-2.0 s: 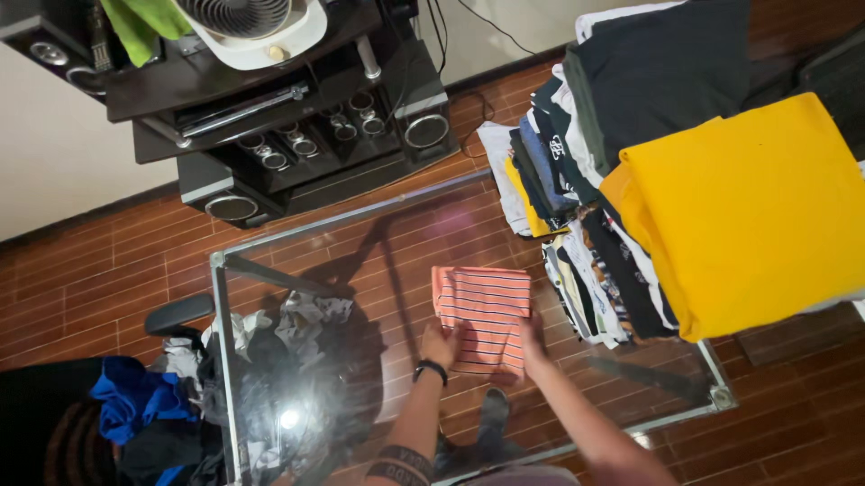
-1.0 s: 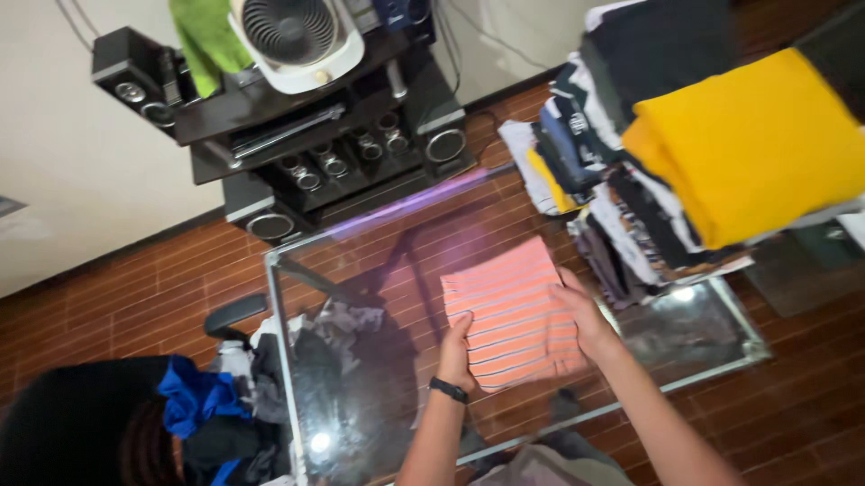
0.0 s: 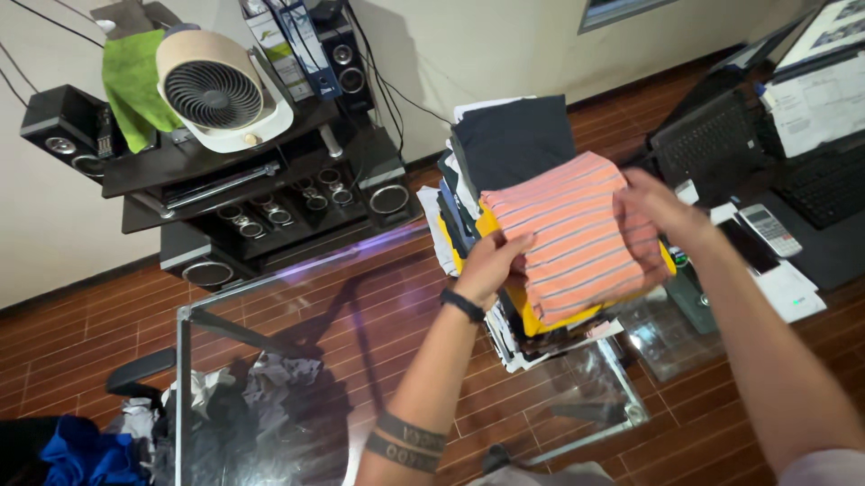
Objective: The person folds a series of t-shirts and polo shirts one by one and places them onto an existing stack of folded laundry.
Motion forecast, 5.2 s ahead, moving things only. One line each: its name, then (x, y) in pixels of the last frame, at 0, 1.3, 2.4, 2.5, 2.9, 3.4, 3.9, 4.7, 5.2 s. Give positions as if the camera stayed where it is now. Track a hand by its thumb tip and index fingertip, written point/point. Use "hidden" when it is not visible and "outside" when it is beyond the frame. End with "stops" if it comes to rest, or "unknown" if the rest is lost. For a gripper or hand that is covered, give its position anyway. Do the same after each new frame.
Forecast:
coral striped shirt: (573, 236) (591, 230) (591, 230) (591, 230) (591, 230) (591, 230) hidden hidden hidden
left hand: (535, 232)/(523, 241) (413, 308)/(434, 288) (295, 419)/(303, 414) (298, 421)/(305, 418) (313, 426)/(321, 427) (289, 446)/(302, 431) (235, 458)/(245, 446) (233, 442)/(228, 438) (230, 439)/(207, 450)
right hand: (616, 201)/(611, 181) (447, 295)/(427, 309) (254, 467)/(274, 409) (260, 466)/(276, 411) (309, 449)/(309, 414) (310, 462)/(299, 439) (245, 478)/(252, 464) (260, 459)/(270, 451) (274, 458)/(284, 452)

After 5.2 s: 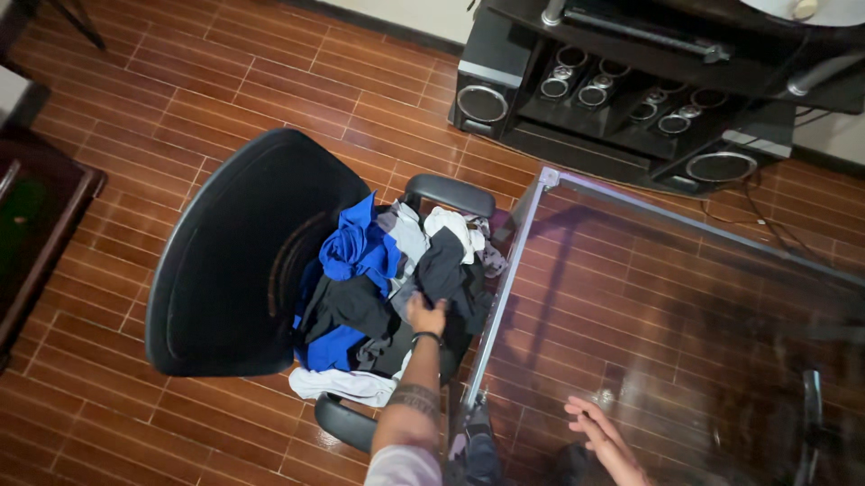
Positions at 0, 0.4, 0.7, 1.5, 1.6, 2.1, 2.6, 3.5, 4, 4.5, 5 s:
gray cartoon-print t-shirt: (407, 300) (381, 317) (377, 312) (470, 372) (461, 384) (585, 452) outside outside outside outside outside
left hand: (444, 296)/(414, 287) (362, 321)/(347, 318) (369, 334)/(361, 315) (450, 371)/(438, 321) (420, 372)/(403, 314) (519, 422)/(518, 341) outside/(680, 361) (791, 474)/(812, 477) outside (777, 464)/(817, 461) outside
right hand: (581, 415)/(567, 400) (568, 406)/(554, 389) (563, 410)/(548, 390) (537, 399)/(538, 332) (536, 396)/(533, 328) (557, 407)/(580, 316) (660, 406)/(671, 413) outside outside/(857, 474) outside/(796, 453) outside

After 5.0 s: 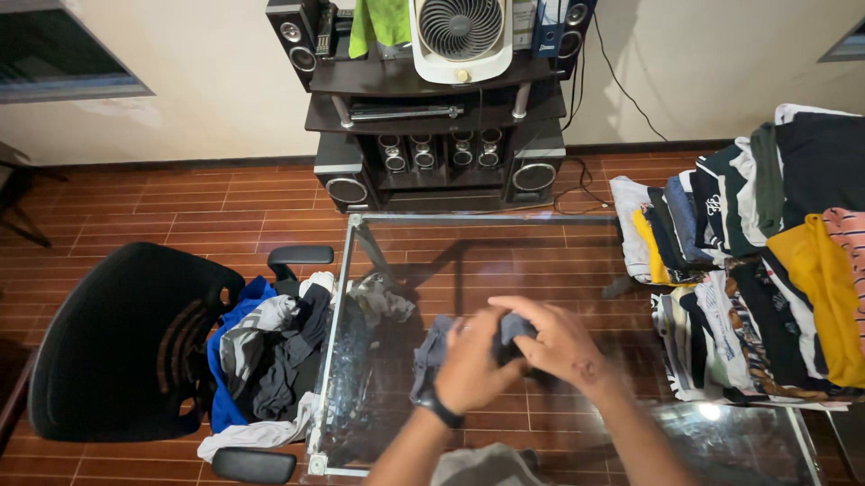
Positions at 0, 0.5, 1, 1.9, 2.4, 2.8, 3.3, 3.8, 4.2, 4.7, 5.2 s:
gray cartoon-print t-shirt: (470, 351) (497, 362) (497, 356) (494, 362) (486, 365) (474, 360) (459, 346) (440, 313) (465, 218) (529, 271) (503, 323)
left hand: (523, 363)/(514, 316) (501, 325)/(497, 336) (493, 335)/(493, 284) (500, 322)/(466, 323) (485, 317)/(479, 286) (472, 282)/(472, 271) (383, 247)/(378, 233) (338, 191)/(328, 178) (332, 105)/(331, 96) (359, 293)/(367, 284) (396, 381)/(369, 368)
right hand: (523, 337)/(490, 305) (525, 369)/(514, 326) (532, 339)/(519, 305) (511, 360)/(504, 360) (520, 323)/(509, 318) (515, 338)/(504, 321) (546, 338)/(532, 313) (573, 318)/(581, 299) (618, 164)/(617, 174) (622, 311)/(607, 304) (592, 394)/(625, 374)

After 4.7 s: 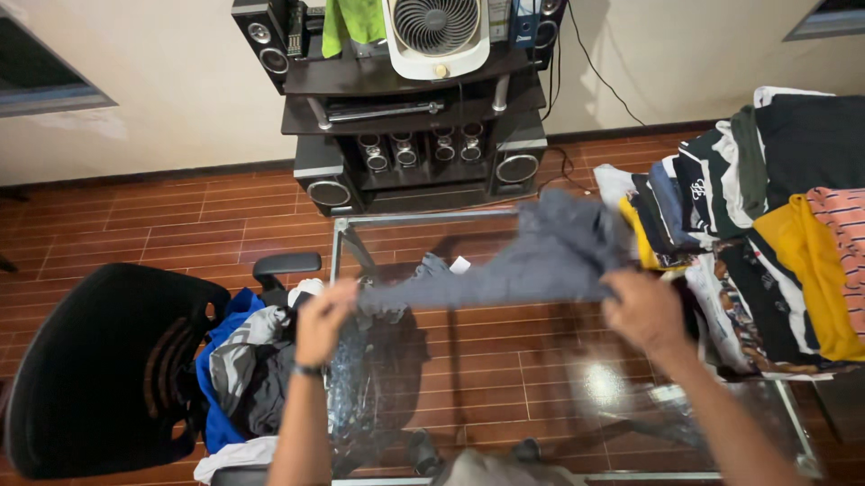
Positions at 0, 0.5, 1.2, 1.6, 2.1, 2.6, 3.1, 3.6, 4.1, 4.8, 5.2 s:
gray cartoon-print t-shirt: (520, 265) (496, 316) (503, 320) (479, 255) (512, 270) (485, 298) (484, 303) stops
left hand: (349, 298)/(357, 289) (393, 382)/(364, 371) (341, 360)/(344, 363) (334, 195)/(327, 198) (333, 323)/(326, 313) (376, 391)/(352, 374) (381, 412)/(370, 387) (359, 406)/(353, 397) (403, 402)/(398, 395) (452, 402)/(444, 377) (387, 417)/(378, 392)
right hand: (614, 299)/(598, 292) (587, 380)/(618, 358) (640, 352)/(636, 320) (632, 194)/(631, 186) (669, 288)/(666, 263) (585, 378)/(600, 350) (602, 410)/(593, 380) (597, 402)/(614, 370) (607, 409)/(618, 375) (601, 444)/(612, 403) (596, 422)/(577, 397)

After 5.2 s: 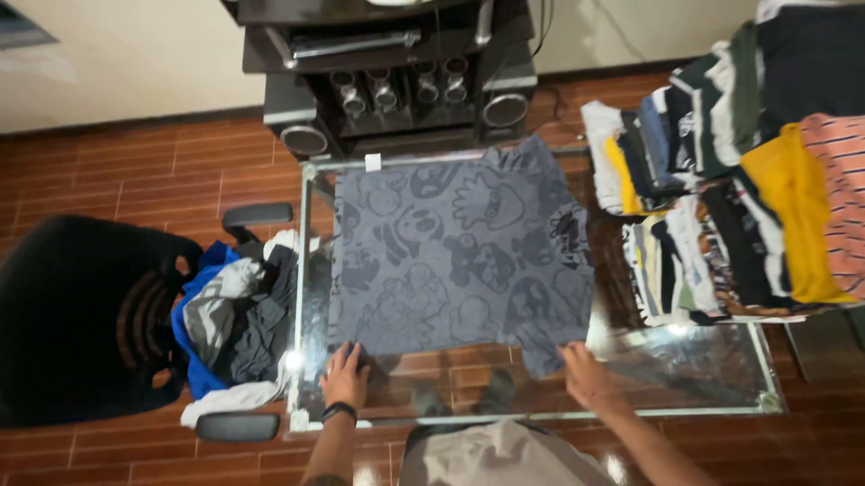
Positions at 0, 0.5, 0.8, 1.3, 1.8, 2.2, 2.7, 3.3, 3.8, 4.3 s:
gray cartoon-print t-shirt: (459, 257) (467, 278) (464, 261) (462, 264) (463, 272) (468, 272) (467, 269) (460, 288) (470, 288) (504, 277)
left hand: (368, 369)/(359, 345) (347, 382)/(353, 378) (336, 315)/(339, 303) (363, 335)/(349, 309) (337, 261)/(326, 253) (350, 227)/(327, 210) (334, 234)/(333, 231) (326, 299)/(315, 292) (351, 289)/(347, 291) (486, 275)/(467, 264)
right hand: (572, 370)/(555, 347) (599, 352)/(590, 351) (585, 284)/(581, 277) (564, 321)/(564, 296) (549, 227)/(548, 210) (527, 194)/(520, 168) (559, 189)/(550, 188) (567, 304)/(566, 284) (551, 320)/(543, 304) (569, 322)/(562, 303)

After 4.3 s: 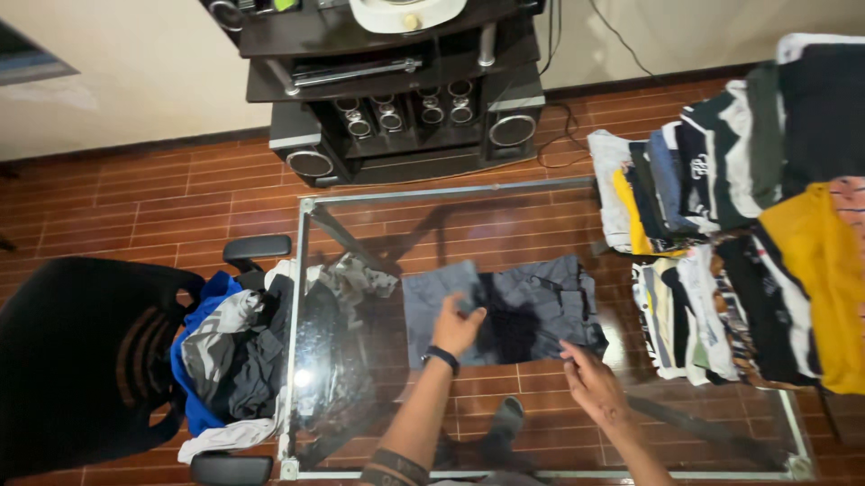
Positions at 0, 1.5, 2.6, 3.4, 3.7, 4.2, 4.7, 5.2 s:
gray cartoon-print t-shirt: (500, 313) (543, 320) (550, 217) stops
left hand: (482, 310)/(463, 297) (518, 324)/(494, 305) (495, 323)/(498, 318) (472, 355)/(479, 363) (449, 342)/(463, 328) (389, 352)/(417, 350) (347, 360)/(366, 348) (299, 352)/(305, 344)
right hand: (569, 365)/(562, 343) (561, 349)/(572, 345) (522, 243)/(528, 217) (485, 287)/(485, 257) (440, 350)/(446, 320) (385, 377)/(389, 345) (321, 393)/(325, 366) (344, 385)/(355, 374)

